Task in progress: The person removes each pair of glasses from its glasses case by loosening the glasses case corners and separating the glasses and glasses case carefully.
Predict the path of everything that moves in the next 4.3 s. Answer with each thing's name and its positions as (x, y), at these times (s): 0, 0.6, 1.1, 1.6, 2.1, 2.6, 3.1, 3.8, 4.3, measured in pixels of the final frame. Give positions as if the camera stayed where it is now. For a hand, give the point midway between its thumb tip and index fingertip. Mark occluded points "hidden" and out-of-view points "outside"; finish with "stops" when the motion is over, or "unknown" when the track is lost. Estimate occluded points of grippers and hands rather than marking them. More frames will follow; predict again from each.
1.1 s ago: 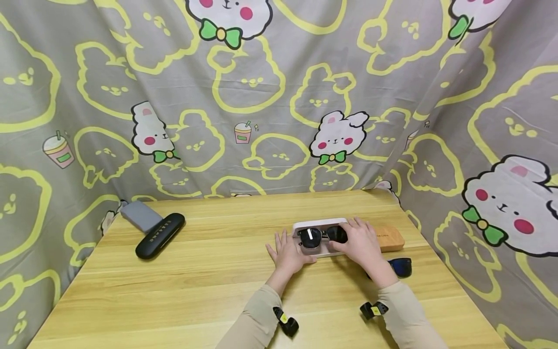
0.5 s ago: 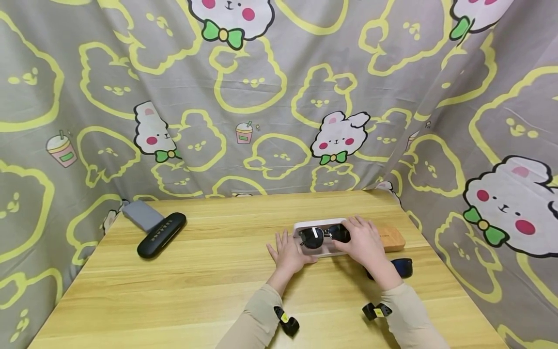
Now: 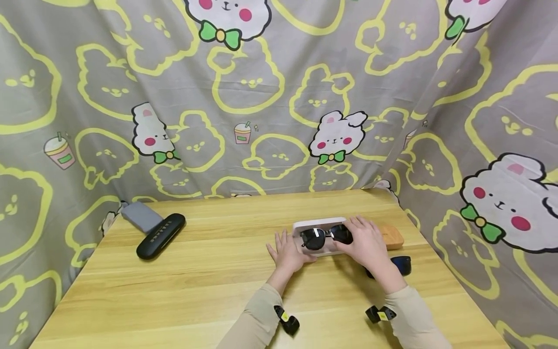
black sunglasses: (326, 236) (326, 240) (327, 244) (329, 249) (329, 256) (328, 260) (327, 263) stops
right hand: (340, 234) (341, 238) (343, 243) (343, 247) (344, 255) (342, 258) (341, 261) (341, 265) (340, 267)

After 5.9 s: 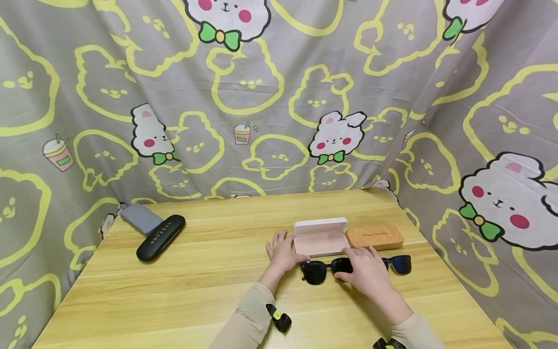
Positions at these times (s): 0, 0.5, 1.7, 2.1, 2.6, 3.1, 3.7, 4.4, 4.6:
right hand: (340, 264) (342, 249) (336, 215) (337, 215) (333, 216) (330, 221) (331, 225) (331, 231) (331, 232)

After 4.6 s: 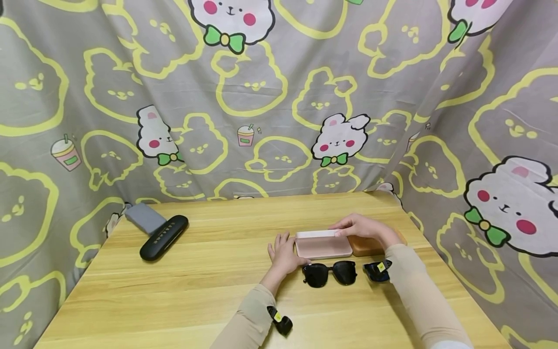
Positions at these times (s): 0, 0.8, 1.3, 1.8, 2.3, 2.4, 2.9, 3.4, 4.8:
right hand: (333, 234) (333, 238) (333, 241) (333, 245) (334, 247) (334, 247) (334, 249) (333, 250) (334, 241)

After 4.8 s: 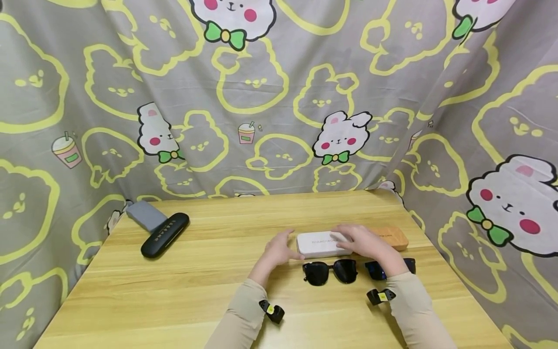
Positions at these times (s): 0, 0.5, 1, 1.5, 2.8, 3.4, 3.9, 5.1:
black glasses case with gold lettering: (166, 235) (166, 235) (166, 235) (166, 235) (166, 235) (165, 232) (166, 234) (182, 231)
left hand: (300, 244) (292, 237) (277, 230) (255, 227) (174, 226) (157, 233) (156, 236) (175, 243)
right hand: (335, 239) (333, 234) (324, 228) (303, 226) (233, 229) (214, 235) (206, 238) (201, 244)

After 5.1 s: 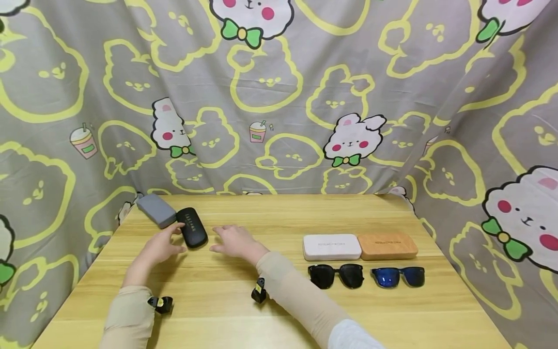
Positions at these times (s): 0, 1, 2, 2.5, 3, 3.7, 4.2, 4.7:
black glasses case with gold lettering: (192, 227) (195, 225) (198, 223) (199, 220) (202, 219) (213, 218) (229, 223) (243, 228)
left hand: (183, 238) (184, 226) (192, 223) (193, 219) (194, 218) (204, 217) (219, 221) (234, 227)
right hand: (209, 240) (196, 242) (204, 236) (207, 232) (210, 227) (224, 222) (241, 226) (255, 231)

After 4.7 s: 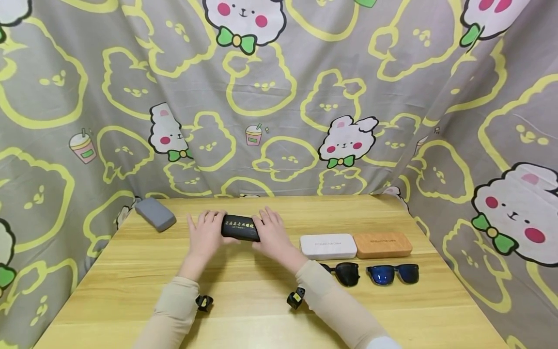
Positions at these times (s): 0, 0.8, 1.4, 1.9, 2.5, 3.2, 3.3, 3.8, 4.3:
black glasses case with gold lettering: (240, 228) (256, 237) (265, 242) (271, 246) stops
left hand: (231, 228) (247, 238) (256, 247) (260, 249) (262, 250) (263, 250) (263, 249) (261, 242) (256, 240)
right hand: (252, 232) (268, 239) (276, 245) (280, 249) (283, 249) (286, 249) (285, 249) (282, 246) (282, 244)

